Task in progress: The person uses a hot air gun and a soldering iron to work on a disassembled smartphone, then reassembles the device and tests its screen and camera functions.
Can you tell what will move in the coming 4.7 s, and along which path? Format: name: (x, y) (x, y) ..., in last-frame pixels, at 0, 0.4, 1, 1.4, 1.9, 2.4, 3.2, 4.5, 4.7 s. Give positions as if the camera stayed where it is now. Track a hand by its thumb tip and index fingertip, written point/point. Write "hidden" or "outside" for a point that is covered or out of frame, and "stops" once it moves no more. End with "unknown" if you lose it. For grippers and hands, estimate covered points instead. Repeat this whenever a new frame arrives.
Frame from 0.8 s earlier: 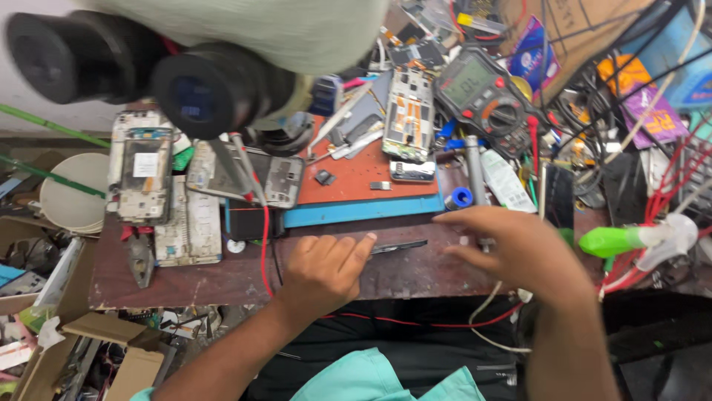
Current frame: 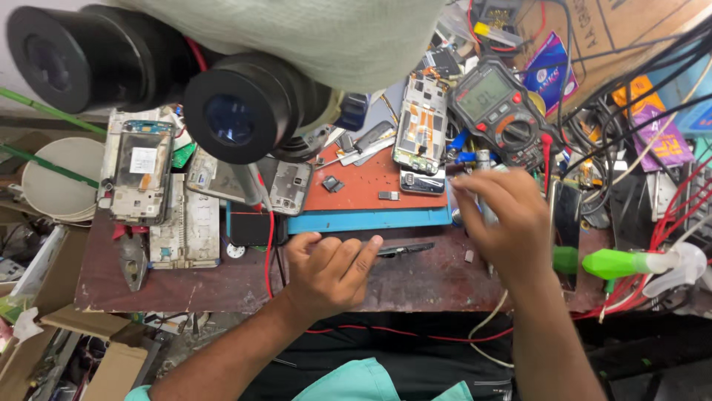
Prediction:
dark smartphone with glossy blue face: (378, 252) (378, 251) (400, 226) (403, 226) (406, 229) (406, 231) (410, 242) stops
left hand: (360, 256)/(376, 237) (374, 254)/(375, 239) (395, 233)/(394, 215) (396, 237)/(394, 221) (398, 238)/(396, 224) (398, 238)/(396, 223) (408, 238)/(400, 236) (401, 227)/(394, 228) (407, 225)/(401, 224)
right hand: (455, 190)/(458, 179) (435, 201)/(430, 189) (443, 229)/(438, 216) (422, 238)/(414, 228) (429, 238)/(419, 233) (428, 242)/(419, 231) (428, 243)/(429, 241) (421, 255)/(425, 223) (428, 242)/(432, 221)

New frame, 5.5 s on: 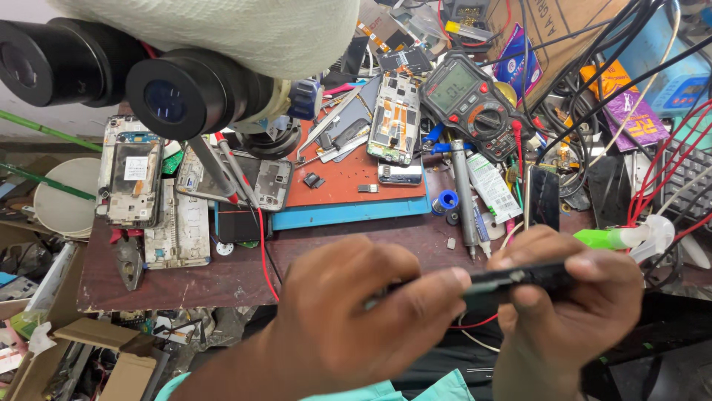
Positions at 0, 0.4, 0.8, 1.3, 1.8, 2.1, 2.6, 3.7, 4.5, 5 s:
dark smartphone with glossy blue face: (473, 287) (456, 268) (487, 318) (501, 353) (498, 349) (499, 351) (502, 356) (495, 342) (411, 225) (378, 222)
left hand: (452, 308)/(459, 283) (439, 285)/(442, 261) (435, 363)/(463, 333) (452, 380)/(496, 389) (445, 388)/(480, 380) (445, 399)/(480, 376) (471, 367)/(461, 352) (463, 360)/(460, 337) (402, 227)/(393, 201) (369, 226)/(361, 203)
right hand: (517, 294)/(572, 259) (501, 277)/(549, 248) (541, 348)/(598, 320) (558, 382)/(636, 381) (547, 374)/(621, 376) (544, 367)/(624, 370) (547, 384)/(637, 347) (550, 353)/(619, 295) (459, 206)/(465, 176) (404, 233)/(415, 192)

